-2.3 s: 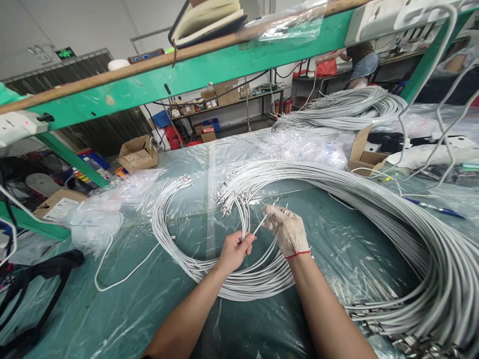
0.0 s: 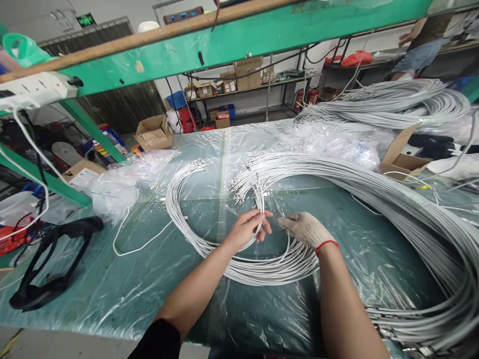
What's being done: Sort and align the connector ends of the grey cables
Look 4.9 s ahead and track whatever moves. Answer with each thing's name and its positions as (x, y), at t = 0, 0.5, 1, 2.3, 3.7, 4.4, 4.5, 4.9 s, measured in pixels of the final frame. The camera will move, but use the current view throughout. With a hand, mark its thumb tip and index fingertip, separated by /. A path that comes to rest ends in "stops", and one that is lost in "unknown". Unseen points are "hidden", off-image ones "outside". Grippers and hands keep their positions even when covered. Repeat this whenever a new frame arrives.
small bunch of grey cables: (253, 235) (255, 236) (259, 234) (262, 233) (261, 233) (264, 238) (264, 238) (268, 236)
left hand: (266, 215)/(272, 219) (269, 216)/(274, 220) (281, 224)/(280, 232) (279, 223)/(272, 232) (278, 223)/(276, 227) (281, 228)/(283, 239) (282, 229)/(283, 239) (282, 233)/(282, 242)
right hand: (278, 218)/(285, 227) (270, 216)/(272, 212) (282, 207)/(279, 204) (308, 194)/(295, 205) (283, 211)/(281, 216) (315, 192)/(299, 193) (322, 191)/(301, 193) (329, 192)/(315, 194)

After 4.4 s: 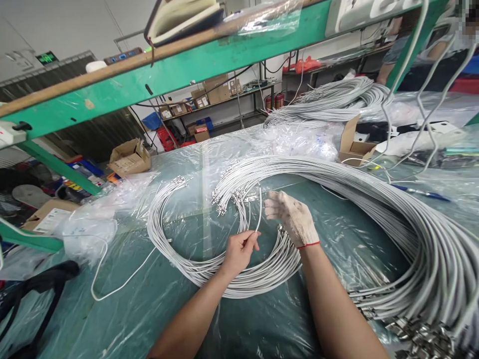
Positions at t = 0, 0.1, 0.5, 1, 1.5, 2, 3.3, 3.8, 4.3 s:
small bunch of grey cables: (244, 247) (245, 247) (247, 245) (246, 244) (240, 238) (247, 246) (237, 236) hidden hidden
small bunch of grey cables: hidden hidden hidden hidden hidden hidden hidden (232, 265) (250, 244)
left hand: (258, 234)/(263, 244) (258, 235)/(263, 244) (260, 238)/(263, 247) (258, 236)/(261, 247) (252, 230)/(254, 247) (261, 239)/(262, 253) (252, 258)/(250, 244) (254, 266)/(245, 274) (270, 233)/(271, 242)
right hand: (279, 194)/(270, 196) (284, 192)/(271, 196) (289, 192)/(281, 195) (308, 186)/(279, 194) (252, 210)/(250, 214) (279, 200)/(278, 207) unknown

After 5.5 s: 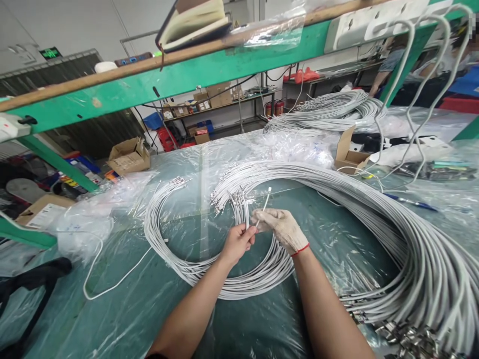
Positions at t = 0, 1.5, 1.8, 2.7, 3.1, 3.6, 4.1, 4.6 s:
left hand: (258, 227)/(257, 235) (258, 230)/(254, 236) (259, 230)/(251, 239) (263, 234)/(252, 244) (264, 236)/(253, 245) (254, 225)/(251, 234) (256, 229)/(253, 232) (259, 231)/(252, 237)
right hand: (257, 214)/(254, 215) (257, 214)/(258, 221) (261, 208)/(260, 215) (284, 196)/(276, 207) (287, 197)/(281, 204) (269, 208)/(272, 214) (262, 206)/(257, 209) (270, 203)/(265, 207)

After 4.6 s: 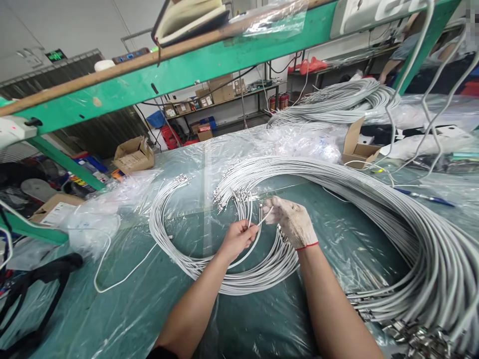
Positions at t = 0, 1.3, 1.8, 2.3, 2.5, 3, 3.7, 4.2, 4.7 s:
left hand: (261, 228)/(254, 234) (257, 228)/(254, 235) (246, 216)/(251, 220) (255, 222)/(253, 228) (257, 223)/(256, 230) (263, 230)/(261, 238) (259, 224)/(256, 231) (263, 229)/(260, 237) (259, 251)/(253, 225)
right hand: (272, 200)/(267, 203) (266, 202)/(265, 206) (264, 206)/(269, 210) (265, 203)/(261, 204) (278, 195)/(268, 198) (284, 195)/(277, 202) (255, 211)/(259, 218) (271, 203)/(269, 209) (284, 201)/(282, 211)

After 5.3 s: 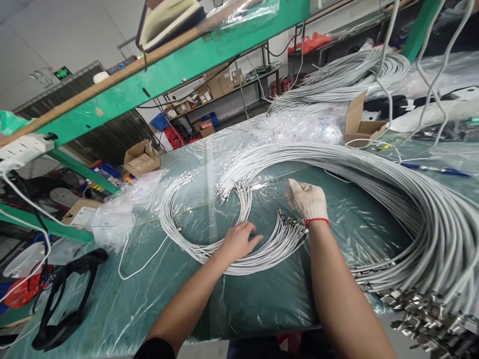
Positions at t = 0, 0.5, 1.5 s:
small bunch of grey cables: hidden (237, 256) (238, 231)
left hand: (259, 242)/(255, 237) (250, 262)/(240, 263) (258, 216)/(254, 222)

